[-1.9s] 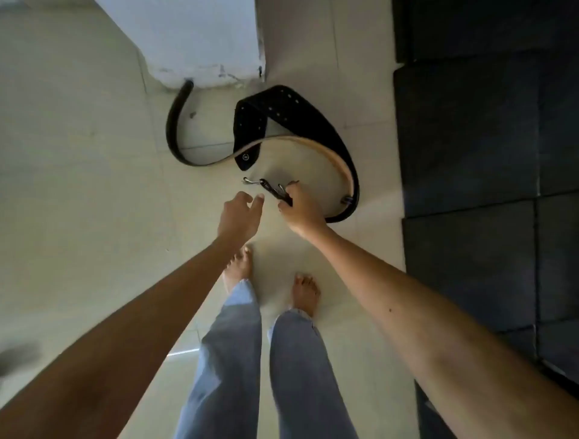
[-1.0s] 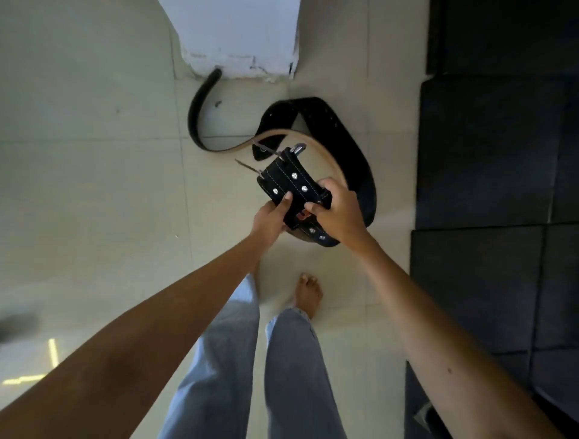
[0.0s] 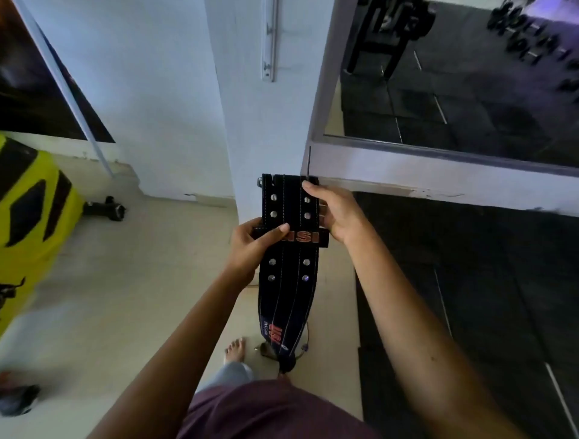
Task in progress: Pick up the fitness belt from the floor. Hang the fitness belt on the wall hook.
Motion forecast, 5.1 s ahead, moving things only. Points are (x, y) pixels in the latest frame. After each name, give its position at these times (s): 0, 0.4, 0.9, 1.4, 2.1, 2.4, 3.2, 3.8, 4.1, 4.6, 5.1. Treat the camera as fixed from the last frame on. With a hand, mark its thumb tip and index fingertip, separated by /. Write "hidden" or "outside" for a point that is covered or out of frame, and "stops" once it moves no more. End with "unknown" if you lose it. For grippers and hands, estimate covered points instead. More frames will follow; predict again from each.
black USI weightlifting belt: (286, 294) (248, 269) (245, 244) (232, 243) (240, 240) (250, 245) (271, 271) (266, 237) (257, 160) (261, 37) outside
left hand: (285, 228)/(285, 225) (246, 183)/(246, 186) (241, 180)/(241, 180) (226, 147)/(226, 151) (242, 192)/(244, 184) (242, 185)/(247, 188) (261, 189)/(263, 192) (262, 135)/(270, 136) (252, 35)/(256, 48) outside outside
right hand: (302, 188)/(300, 190) (245, 265)/(246, 249) (262, 143)/(261, 148) (226, 221)/(229, 206) (254, 153)/(259, 150) (261, 165)/(264, 160) (274, 197)/(278, 185) (300, 126)/(286, 136) (291, 42)/(283, 53) outside outside

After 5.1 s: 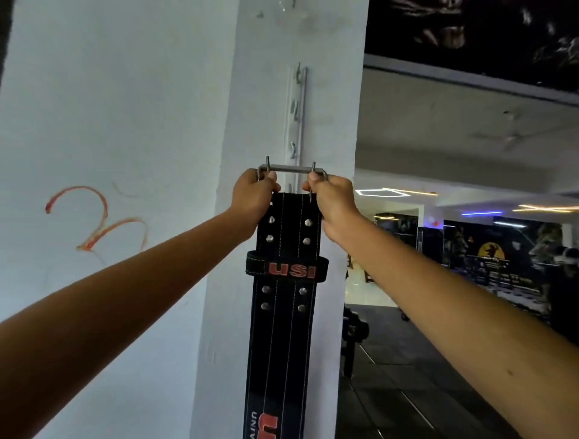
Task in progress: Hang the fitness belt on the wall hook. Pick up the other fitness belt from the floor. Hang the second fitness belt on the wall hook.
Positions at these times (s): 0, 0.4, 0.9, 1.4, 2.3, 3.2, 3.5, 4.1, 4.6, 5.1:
black USI weightlifting belt: (279, 371) (272, 330) (280, 360) (286, 405) stops
left hand: (271, 171)/(275, 177) (269, 143)/(273, 152) (259, 186)/(253, 185) (283, 431)/(278, 411) unknown
right hand: (311, 175)/(302, 184) (304, 150)/(296, 155) (316, 177)/(314, 182) (325, 419)/(330, 389) unknown

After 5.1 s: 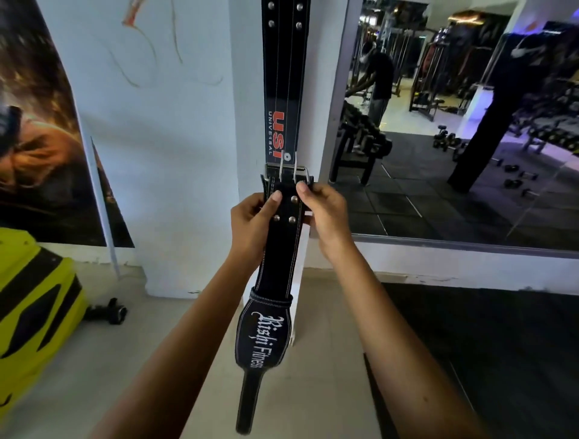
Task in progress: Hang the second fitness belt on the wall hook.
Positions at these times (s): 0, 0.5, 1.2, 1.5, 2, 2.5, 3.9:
black Rishi Fitness belt with tan lining: (266, 321) (271, 323) (276, 327) (281, 334) (289, 345) (309, 346) (280, 97)
left hand: (279, 193)/(282, 205) (268, 184)/(273, 197) (280, 290)/(280, 283) (275, 231)/(274, 229) (298, 309)/(294, 301) (305, 232)/(283, 205) outside
right hand: (296, 187)/(295, 193) (270, 273)/(275, 271) (287, 198)/(288, 204) (286, 215)/(286, 217) (309, 222)/(311, 226) (317, 226)/(331, 203) outside

